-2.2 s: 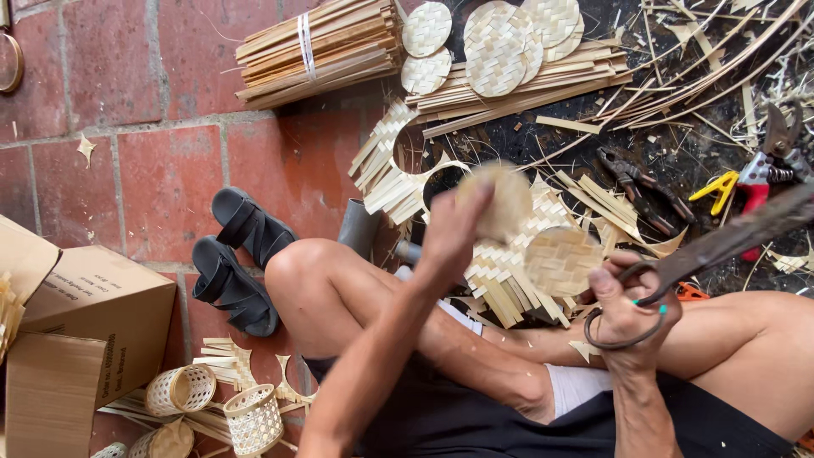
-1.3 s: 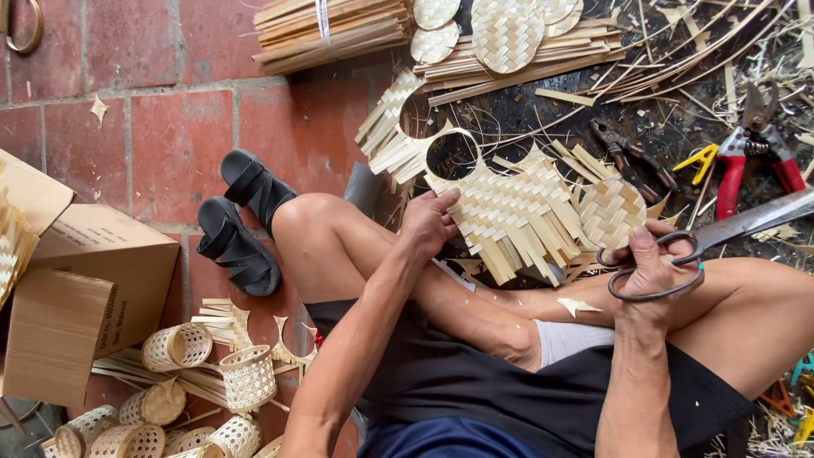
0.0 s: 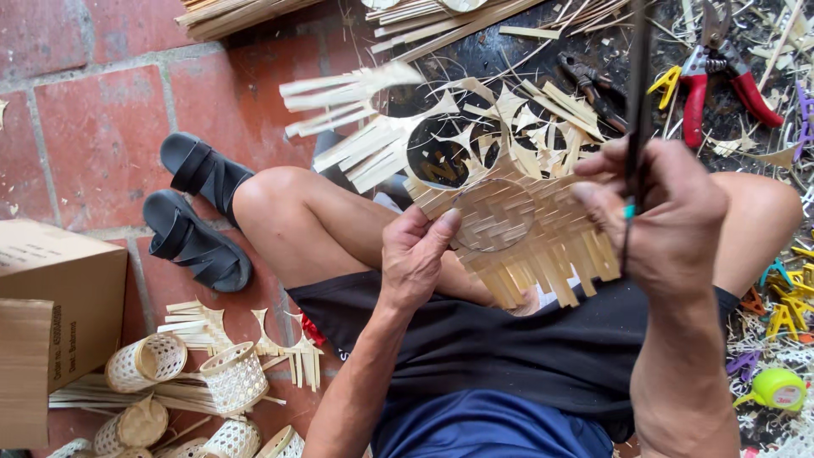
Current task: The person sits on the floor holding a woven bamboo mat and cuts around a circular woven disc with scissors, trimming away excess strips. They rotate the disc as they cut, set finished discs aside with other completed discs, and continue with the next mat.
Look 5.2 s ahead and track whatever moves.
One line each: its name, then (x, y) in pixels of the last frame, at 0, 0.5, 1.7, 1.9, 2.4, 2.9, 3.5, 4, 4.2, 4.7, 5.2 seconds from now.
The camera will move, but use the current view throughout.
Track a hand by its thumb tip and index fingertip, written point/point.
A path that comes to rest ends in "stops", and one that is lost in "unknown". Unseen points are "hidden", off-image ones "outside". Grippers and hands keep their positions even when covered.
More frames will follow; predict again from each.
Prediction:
large metal scissors: (635, 140) (665, 120) (537, 138) (529, 140) (525, 136) (524, 149) (513, 150) (508, 147) (498, 151) (636, 78) (572, 172)
dark-rimmed woven template disc: (492, 215) (489, 208) (504, 224) (505, 224) (512, 222) (494, 229) (495, 234) (494, 233) (494, 236) (489, 229) (508, 229)
woven bamboo mat: (515, 216) (536, 216) (515, 230) (518, 233) (529, 229) (513, 241) (511, 244) (509, 242) (513, 248) (522, 250) (522, 268)
left hand: (452, 218)/(461, 200) (448, 208)/(458, 196) (469, 227)/(476, 196) (470, 232)/(476, 193) (414, 228)/(419, 219) (463, 237)/(474, 224) (474, 248)/(473, 211) (471, 249)/(458, 194) (474, 246)/(480, 212) (469, 239)/(481, 203) (492, 229)/(509, 199)
right hand: (577, 186)/(601, 161) (603, 152)/(624, 119) (522, 196)/(549, 169) (524, 201)/(548, 167) (541, 196)/(557, 164) (525, 207)/(545, 181) (529, 218)/(536, 192) (524, 212)/(543, 184) (520, 213)/(542, 184) (592, 150)/(592, 113) (553, 228)/(585, 195)

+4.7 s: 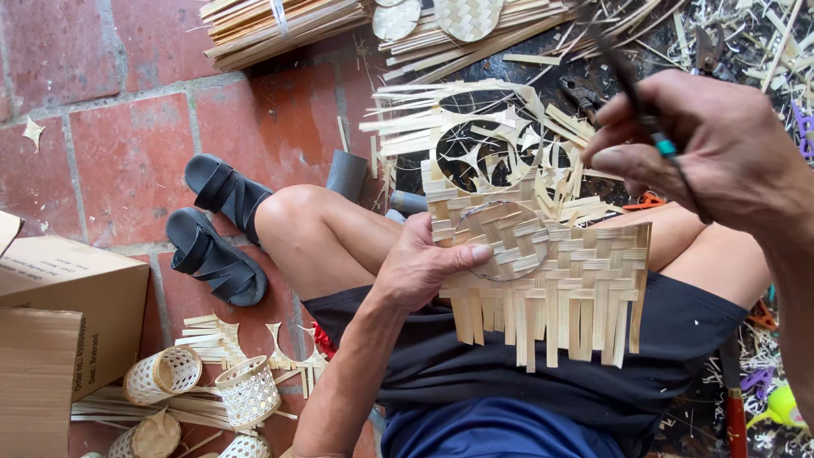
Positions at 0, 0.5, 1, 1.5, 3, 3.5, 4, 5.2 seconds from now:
large metal scissors: (636, 102) (580, 187) (677, 147) (712, 170) (555, 226) (576, 222) (582, 226) (583, 226)
dark-rimmed woven template disc: (502, 240) (521, 240) (546, 206) (555, 184) (519, 102) (547, 120) (558, 139) (558, 165)
woven bamboo mat: (534, 261) (534, 278) (536, 246) (524, 216) (604, 29) (627, 62) (643, 89) (647, 136)
left hand: (484, 250)/(494, 216) (505, 241)/(520, 213) (416, 185)/(490, 184) (418, 184)/(444, 182) (502, 121)/(504, 94) (533, 140)/(514, 112) (544, 156)/(525, 127) (546, 175)/(535, 149)
right hand: (598, 166)/(597, 133) (563, 239)/(593, 209) (589, 213)/(621, 201) (588, 206)/(617, 209) (544, 268)/(536, 203) (564, 269)/(538, 236) (580, 262)/(543, 228) (571, 253)/(545, 265)

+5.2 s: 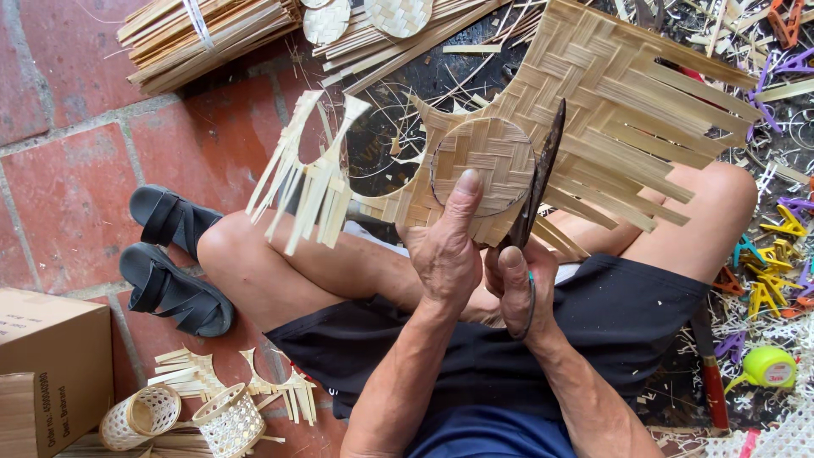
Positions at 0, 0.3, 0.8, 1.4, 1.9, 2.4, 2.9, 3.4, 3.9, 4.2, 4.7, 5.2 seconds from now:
large metal scissors: (525, 223) (523, 233) (552, 260) (551, 242) (536, 227) (548, 233) (551, 238) (553, 241) (556, 241) (560, 246) (564, 250) (569, 265)
dark-rimmed woven template disc: (482, 167) (480, 175) (513, 201) (502, 188) (487, 172) (494, 181) (494, 197) (495, 207) (495, 211) (496, 216) (497, 228) (499, 244)
woven bamboo mat: (566, 127) (566, 145) (603, 179) (592, 156) (579, 152) (590, 161) (584, 184) (571, 197) (532, 193) (501, 189) (465, 199) (456, 212)
left hand: (470, 179)/(459, 152) (470, 188)/(462, 170) (504, 213)/(494, 182) (490, 200)/(485, 173) (476, 187)/(460, 158) (480, 192)/(468, 159) (481, 206)/(474, 173) (480, 210)/(475, 169) (482, 214)/(481, 173) (483, 218)/(482, 175) (484, 229)/(487, 190) (486, 244)/(494, 212)
right hand: (512, 254)/(495, 264) (545, 279)/(475, 257) (567, 333)/(505, 277) (539, 290)/(514, 279) (513, 280)/(490, 269) (518, 277)/(509, 263) (530, 290)/(511, 267) (535, 296)/(513, 276) (546, 302)/(527, 277) (547, 303)/(526, 278) (559, 308)/(539, 282) (572, 322)/(551, 284)

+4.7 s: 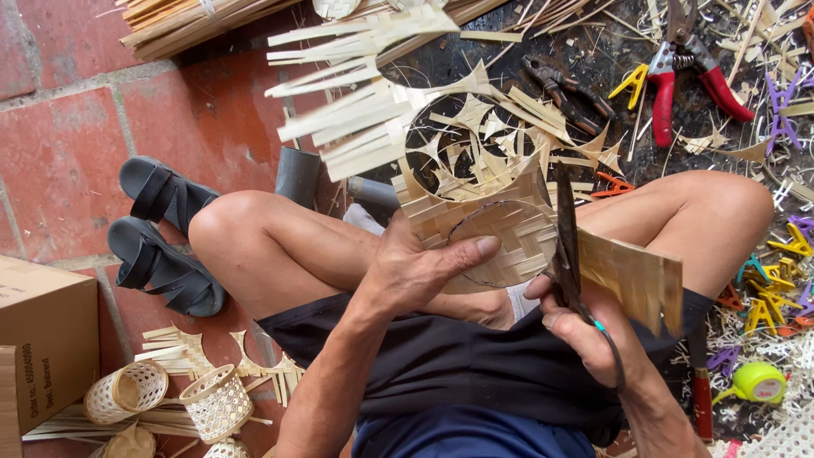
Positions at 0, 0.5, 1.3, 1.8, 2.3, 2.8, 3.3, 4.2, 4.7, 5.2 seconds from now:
large metal scissors: (566, 265) (569, 280) (571, 284) (570, 290) (563, 282) (560, 283) (554, 287) (636, 238) (594, 165) (600, 218)
dark-rimmed woven template disc: (501, 243) (502, 259) (503, 268) (501, 280) (493, 289) (481, 294) (468, 301) (428, 243) (462, 226) (463, 193)
woven bamboo mat: (471, 210) (460, 222) (459, 231) (453, 238) (447, 240) (447, 238) (448, 227) (383, 206) (437, 191) (490, 135)
left hand: (488, 244)/(494, 202) (489, 259)/(499, 225) (490, 269)/(499, 229) (486, 278)/(499, 241) (482, 287)/(499, 249) (477, 294)/(493, 250) (464, 298)/(471, 263) (417, 240)/(434, 197) (427, 166)/(468, 187) (469, 207)/(472, 200)
right hand: (556, 323)/(537, 294) (567, 338)/(549, 297) (559, 344)/(572, 332) (571, 346)/(554, 305) (585, 337)/(553, 293) (583, 335)/(564, 309) (576, 333)/(555, 297) (533, 285)/(534, 246) (505, 230)/(528, 214) (491, 217)/(515, 217)

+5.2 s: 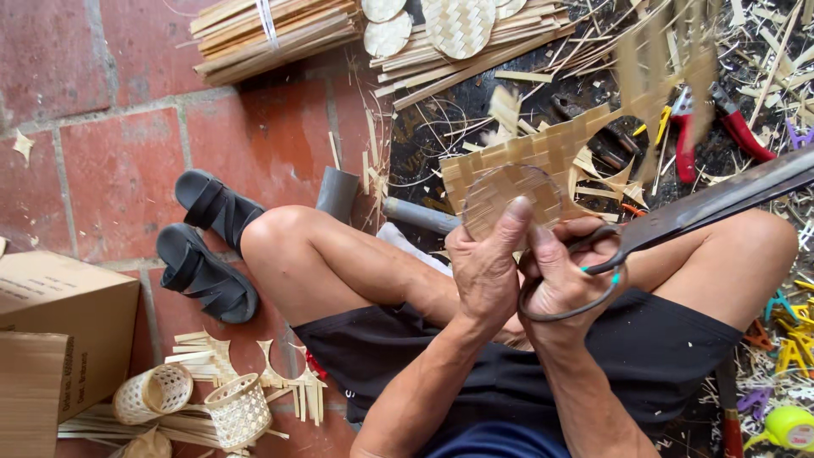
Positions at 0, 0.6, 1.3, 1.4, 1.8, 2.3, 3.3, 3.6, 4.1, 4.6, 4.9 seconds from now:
large metal scissors: (649, 232) (523, 292) (522, 262) (526, 252) (532, 255) (542, 265) (553, 269) (558, 269) (564, 287) (552, 281) (551, 274)
dark-rimmed woven template disc: (511, 206) (450, 182) (467, 206) (477, 212) (481, 217) (490, 224) (494, 240) (495, 242) (491, 251) (487, 259) (487, 259)
woven bamboo mat: (541, 153) (483, 129) (492, 152) (501, 158) (502, 164) (519, 176) (518, 198) (520, 198) (523, 209) (511, 207) (511, 205)
left hand: (517, 219)/(519, 214) (456, 182)/(449, 164) (479, 206)/(481, 191) (484, 211)/(486, 195) (491, 217)/(496, 200) (502, 225)/(509, 207) (503, 247)/(514, 227) (503, 253)/(515, 231) (499, 259)/(510, 237) (496, 268)/(508, 243) (492, 269)/(506, 244)
right hand: (539, 229)/(562, 230) (511, 341)/(494, 316) (511, 311)/(485, 289) (510, 303)/(488, 282) (510, 303)/(497, 279) (525, 315)/(505, 284) (542, 322)/(525, 298) (552, 328)/(533, 303) (566, 348)/(541, 314) (546, 337)/(542, 313) (547, 337)/(537, 314)

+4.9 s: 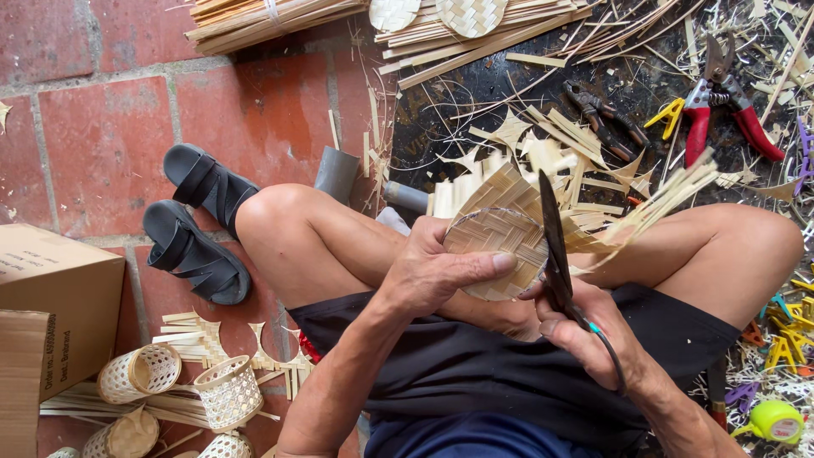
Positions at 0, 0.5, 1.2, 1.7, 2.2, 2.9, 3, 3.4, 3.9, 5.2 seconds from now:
large metal scissors: (557, 270) (560, 269) (568, 262) (567, 267) (565, 262) (606, 202) (580, 173) (643, 201) (594, 225) (531, 251)
dark-rimmed woven template disc: (496, 253) (488, 258) (484, 264) (481, 274) (470, 273) (425, 224) (451, 234) (491, 190) (449, 189) (463, 237)
woven bamboo mat: (521, 197) (515, 208) (509, 217) (510, 233) (496, 232) (434, 176) (464, 189) (486, 182) stops
left hand: (502, 263)/(516, 238) (495, 274)/(515, 248) (490, 279)/(503, 268) (487, 288)/(496, 276) (475, 292)/(475, 282) (426, 233)/(442, 213) (454, 244)/(469, 226) (454, 205)/(479, 174) (443, 183)/(447, 164) (471, 235)/(479, 210)
right hand: (551, 332)/(541, 309) (565, 326)/(541, 292) (585, 313)/(554, 267) (588, 316)/(563, 280) (585, 307)/(558, 255) (533, 258)/(533, 228) (504, 245)/(516, 220) (525, 205)/(549, 198) (511, 256)/(509, 230) (525, 301)/(517, 278)

